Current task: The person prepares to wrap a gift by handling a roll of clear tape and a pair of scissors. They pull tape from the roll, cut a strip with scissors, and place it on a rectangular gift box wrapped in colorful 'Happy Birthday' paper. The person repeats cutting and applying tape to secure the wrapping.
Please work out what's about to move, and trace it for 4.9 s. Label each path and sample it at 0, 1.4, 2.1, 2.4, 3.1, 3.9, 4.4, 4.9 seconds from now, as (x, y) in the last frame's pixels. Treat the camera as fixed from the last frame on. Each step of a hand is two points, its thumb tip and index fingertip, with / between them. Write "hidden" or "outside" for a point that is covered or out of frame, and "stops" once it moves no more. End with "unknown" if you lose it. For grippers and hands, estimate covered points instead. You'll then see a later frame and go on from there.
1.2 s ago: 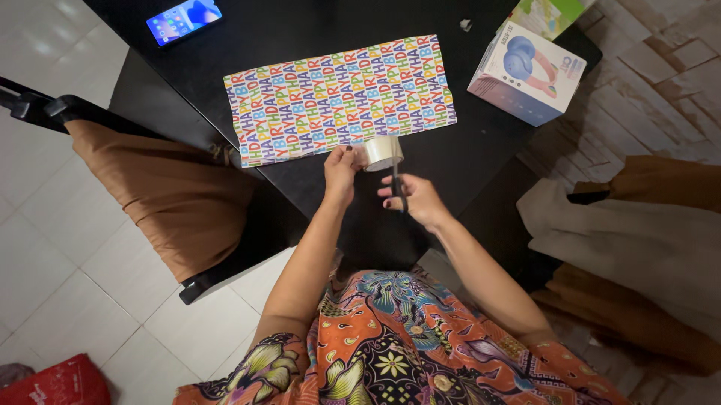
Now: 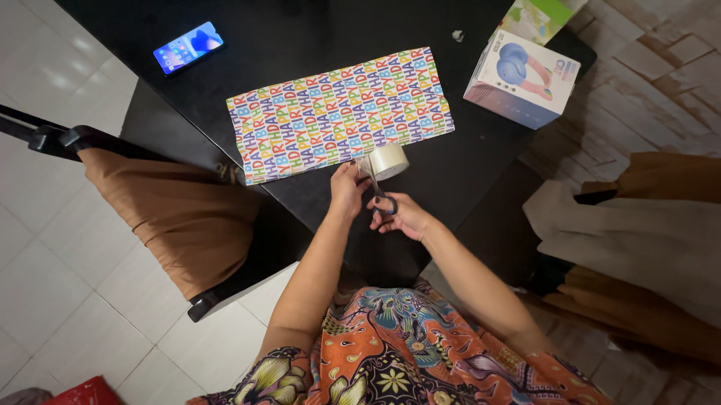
blue-handled scissors: (377, 192) (385, 207) (374, 221) stops
strip of clear tape: (364, 166) (359, 168) (362, 154) (371, 153) (382, 159) (400, 128) (398, 131) (396, 134)
left hand: (355, 163)/(360, 164) (348, 163)/(354, 163) (357, 147)/(356, 145) (371, 149)/(365, 138) (378, 159)/(367, 127) (371, 125)/(371, 117) (370, 127)/(375, 134) (363, 133)/(369, 136)
right hand: (377, 198)/(372, 207) (372, 224)/(380, 212) (388, 188)/(390, 180) (390, 146)/(376, 164) (395, 157)/(391, 158) (430, 125)/(428, 124) (425, 125)/(422, 124) (428, 122)/(429, 121)

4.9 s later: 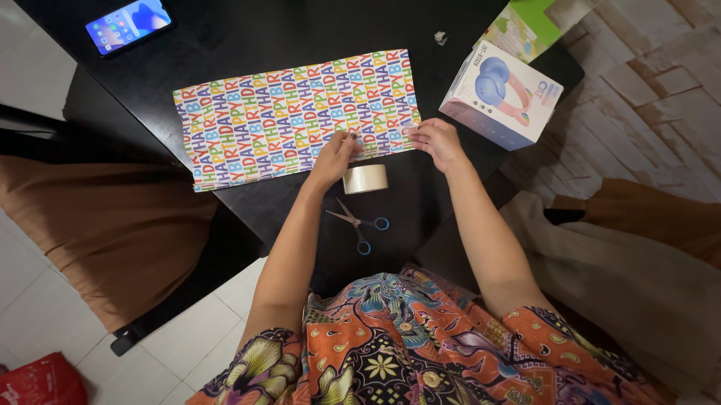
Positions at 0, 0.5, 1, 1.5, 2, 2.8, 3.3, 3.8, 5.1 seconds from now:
strip of clear tape: (384, 139) (370, 133) (372, 130) (369, 139) (369, 139) (371, 139) (372, 142) (371, 141) hidden
left hand: (350, 138)/(355, 140) (330, 135)/(339, 138) (343, 138)/(347, 142) (343, 140)/(349, 143) (349, 145)/(352, 129) (363, 148)/(366, 129) (364, 147)/(363, 128) (363, 142)/(355, 122) (374, 146)/(363, 126)
right hand: (417, 129)/(418, 127) (406, 117)/(405, 116) (404, 122)/(405, 120) (383, 138)/(384, 136) (380, 139)/(382, 137) (382, 138)/(384, 138) (377, 139)/(393, 127) (379, 139)/(371, 133) (440, 46)/(441, 46)

